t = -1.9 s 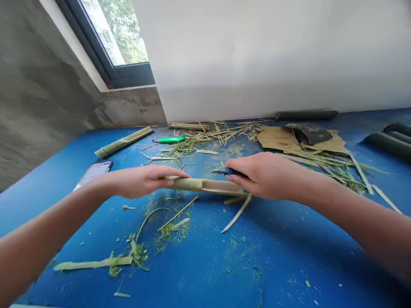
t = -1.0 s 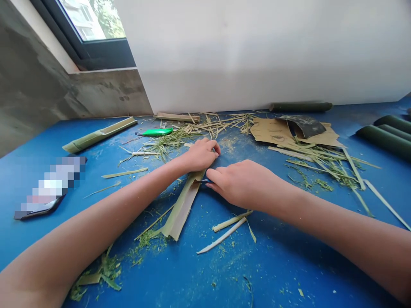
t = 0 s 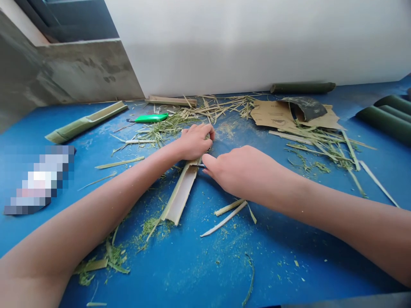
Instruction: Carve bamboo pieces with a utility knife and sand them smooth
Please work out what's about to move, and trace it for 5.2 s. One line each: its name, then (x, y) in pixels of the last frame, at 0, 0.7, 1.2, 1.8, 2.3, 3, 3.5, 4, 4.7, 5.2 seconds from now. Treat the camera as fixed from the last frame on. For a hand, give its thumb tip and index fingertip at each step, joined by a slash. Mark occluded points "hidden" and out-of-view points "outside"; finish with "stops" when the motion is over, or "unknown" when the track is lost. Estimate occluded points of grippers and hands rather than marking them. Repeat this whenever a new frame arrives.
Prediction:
left hand: (208, 142)/(212, 142) (206, 153)/(207, 141) (207, 151)/(205, 139) (206, 151)/(205, 139) (206, 150)/(205, 139) (206, 151)/(209, 140) (208, 153)/(209, 140) (206, 152)/(211, 141) (205, 148)/(209, 138) (204, 146)/(201, 141)
right hand: (210, 170)/(217, 171) (210, 168)/(213, 166) (203, 170)/(211, 168) (206, 174)/(214, 169) (217, 165)/(215, 166) (218, 166)/(216, 166) (220, 165)/(212, 168) (209, 172)/(215, 168) (201, 172)/(206, 164) (203, 167)/(210, 165)

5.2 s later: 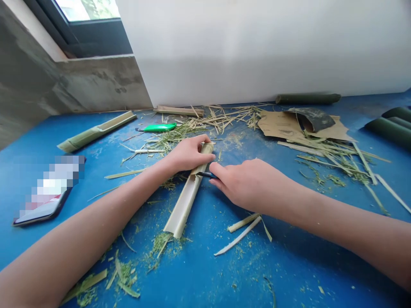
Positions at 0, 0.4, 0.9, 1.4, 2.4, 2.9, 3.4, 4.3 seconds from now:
black and blue utility knife: (211, 176) (213, 176) (216, 177) (215, 179) (217, 178) (216, 179) (220, 165) (210, 177)
left hand: (214, 157)/(210, 151) (215, 157)/(214, 149) (216, 158)/(220, 151) (216, 158)/(220, 152) (216, 157)/(221, 152) (216, 156)/(219, 151) stops
right hand: (215, 179)/(221, 177) (217, 179)/(222, 175) (220, 182)/(223, 176) (220, 185)/(221, 179) (218, 184)/(219, 177) (215, 184)/(219, 179) (222, 173)/(219, 168) (217, 180)/(219, 180)

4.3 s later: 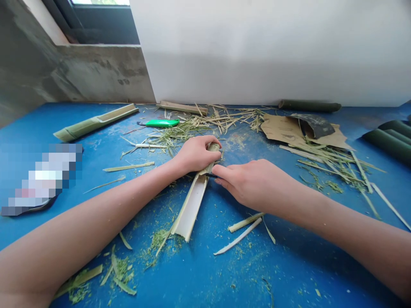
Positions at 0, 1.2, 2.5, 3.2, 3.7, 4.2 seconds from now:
half-cut peeled bamboo tube: (197, 189) (199, 190) (199, 188) (200, 188) (208, 177) (225, 144)
black and blue utility knife: (213, 175) (214, 175) (214, 177) (223, 160) (243, 154) (240, 156)
left hand: (218, 154)/(221, 149) (220, 155)/(224, 151) (219, 155)/(224, 151) (217, 152)/(217, 149) (212, 129)/(204, 134) (206, 109)/(194, 121)
right hand: (220, 179)/(221, 179) (218, 183)/(222, 182) (217, 184)/(219, 179) (229, 170)/(224, 163) (244, 157)/(246, 154) (239, 164)/(234, 156)

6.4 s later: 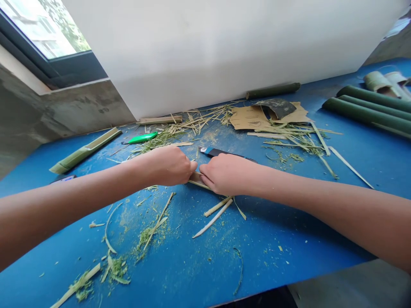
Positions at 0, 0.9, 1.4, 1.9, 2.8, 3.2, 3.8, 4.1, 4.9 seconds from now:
half-cut peeled bamboo tube: (195, 179) (195, 179) (195, 180) (191, 178) (193, 179) (192, 178) (189, 177) (190, 177) (181, 179)
left hand: (187, 172)/(180, 172) (187, 171)/(180, 175) (189, 170)/(181, 173) (192, 173)/(180, 172) (185, 172)/(178, 176) (186, 167)/(175, 172) (182, 169)/(180, 171) (183, 165)/(175, 174) (172, 163)/(160, 178)
right hand: (201, 179)/(210, 180) (202, 181)/(208, 182) (202, 180)/(208, 182) (199, 179)/(210, 182) (201, 180)/(211, 181) (204, 180)/(211, 181) (204, 179)/(211, 181) (206, 179)/(210, 181) (203, 186)/(202, 184)

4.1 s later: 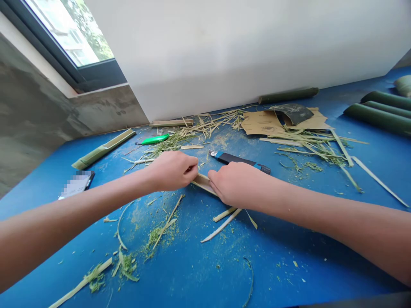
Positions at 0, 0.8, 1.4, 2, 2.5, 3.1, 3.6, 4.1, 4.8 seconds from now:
half-cut peeled bamboo tube: (200, 181) (192, 182) (192, 181) (192, 179) (186, 182) (191, 186) (185, 177) (178, 177) (188, 185)
black and blue utility knife: (240, 161) (240, 161) (240, 161) (240, 161) (240, 161) (238, 164) (233, 141) (221, 158) (214, 182)
left hand: (193, 168)/(185, 177) (183, 166)/(171, 180) (186, 173)/(175, 166) (181, 138)/(180, 152) (135, 95)/(137, 107) (178, 189)/(180, 176) (170, 187)/(175, 176) (172, 193)/(181, 191) (189, 231)/(189, 229)
right hand: (216, 184)/(220, 186) (213, 190)/(212, 189) (215, 188)/(212, 189) (214, 189)/(214, 188) (212, 188)/(209, 190) (215, 155)/(227, 154) (228, 147)/(231, 139) (214, 164)/(210, 154) (209, 186)/(208, 183)

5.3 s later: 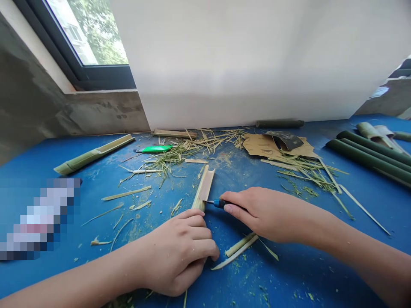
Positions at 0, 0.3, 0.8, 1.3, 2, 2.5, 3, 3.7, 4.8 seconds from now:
half-cut peeled bamboo tube: (200, 201) (200, 202) (196, 200) (192, 198) (191, 199) (189, 199) (191, 202) stops
black and blue utility knife: (225, 204) (224, 206) (215, 205) (216, 201) (219, 203) (218, 200) (224, 185) (259, 146) (234, 157)
left hand: (203, 264)/(212, 270) (205, 260)/(216, 272) (196, 254)/(211, 264) (196, 256)/(208, 265) (193, 254)/(207, 263) (194, 254)/(207, 265) (192, 253)/(206, 265) (194, 255)/(206, 266) (203, 254)/(221, 264)
right hand: (225, 209)/(223, 208) (226, 212)/(229, 210) (228, 208)/(225, 209) (211, 204)/(218, 205) (208, 204)/(218, 206) (206, 203)/(216, 201) (214, 188)/(223, 185) (246, 148)/(252, 151) (229, 163)/(238, 164)

